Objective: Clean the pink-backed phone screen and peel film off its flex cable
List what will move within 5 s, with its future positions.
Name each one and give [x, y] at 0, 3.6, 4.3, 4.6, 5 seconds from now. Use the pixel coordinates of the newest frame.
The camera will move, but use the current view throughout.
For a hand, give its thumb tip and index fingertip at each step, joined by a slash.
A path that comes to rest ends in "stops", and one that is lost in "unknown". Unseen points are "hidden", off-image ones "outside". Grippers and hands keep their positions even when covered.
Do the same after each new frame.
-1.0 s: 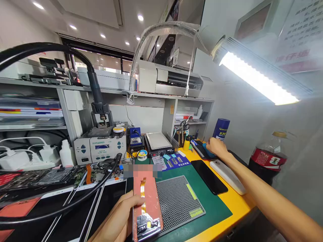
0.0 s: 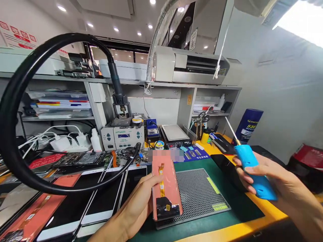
pink-backed phone screen: [166, 186] [141, 164] stops
blue glue remover tool with metal rod: [252, 169] hidden [190, 185] stops
left hand: [165, 178]/[170, 177] [143, 154]/[147, 154] [144, 156]/[149, 155] stops

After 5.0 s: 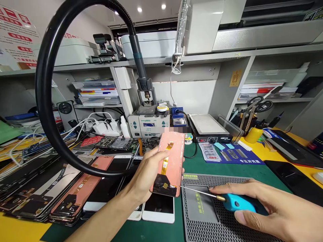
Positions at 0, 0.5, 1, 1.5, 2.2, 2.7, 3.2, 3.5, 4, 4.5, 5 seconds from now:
pink-backed phone screen: [169, 163] [171, 165] [172, 169] [172, 172] [173, 175] stops
blue glue remover tool with metal rod: [239, 204] [239, 197] [239, 190] [240, 185] [241, 178] stops
left hand: [172, 151]/[179, 153] [174, 153]/[181, 156] [176, 158]/[180, 157] [177, 159]/[181, 156] [178, 161]/[183, 159] [181, 161]/[185, 158] [179, 160]/[184, 162] [181, 160]/[186, 159] [179, 160]/[186, 161] [181, 161]/[187, 162] [182, 160]/[187, 160]
right hand: [236, 213]/[215, 189] [234, 203]/[216, 182] [233, 194]/[215, 177] [233, 188]/[215, 172] [231, 177]/[216, 163] stops

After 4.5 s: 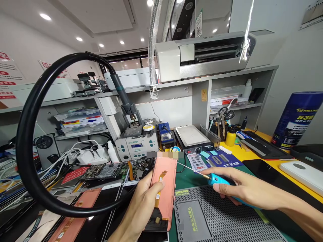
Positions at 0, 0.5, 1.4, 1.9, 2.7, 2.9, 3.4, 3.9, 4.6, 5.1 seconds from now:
right hand: [212, 184]/[202, 172] [213, 184]/[202, 173] [212, 185]/[202, 173] [213, 186]/[202, 174] [214, 188]/[203, 177] [213, 186]/[203, 175] [212, 184]/[202, 172] [213, 186]/[203, 174] [213, 192]/[202, 179] [214, 192]/[202, 179]

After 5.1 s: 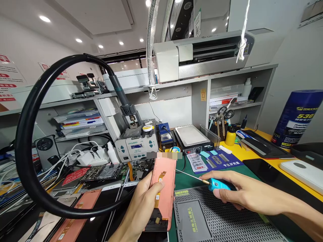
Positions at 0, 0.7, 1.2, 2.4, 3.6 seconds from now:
pink-backed phone screen: [161, 194] [161, 192] [161, 195] [181, 207] [176, 182]
blue glue remover tool with metal rod: [221, 187] [220, 186] [221, 187] [229, 187] [229, 189]
left hand: [166, 180]/[172, 178] [167, 178]/[172, 172] [165, 182]/[172, 180] [185, 201]/[186, 190] [158, 178]/[168, 174]
right hand: [213, 192]/[202, 179] [213, 189]/[202, 177] [213, 189]/[201, 177] [205, 177]/[204, 168] [205, 179]/[201, 168]

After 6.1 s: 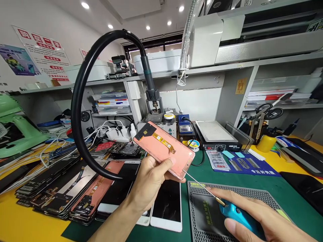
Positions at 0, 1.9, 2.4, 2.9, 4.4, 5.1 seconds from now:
pink-backed phone screen: [164, 149] [164, 151] [165, 150] [171, 155] [215, 155] [216, 154]
blue glue remover tool with metal rod: hidden hidden hidden [249, 207] [270, 202] [270, 202]
left hand: [177, 158]/[178, 158] [177, 157]/[176, 157] [177, 156]/[176, 155] [183, 162]/[184, 165] [226, 195]/[229, 201] [226, 194]/[230, 201]

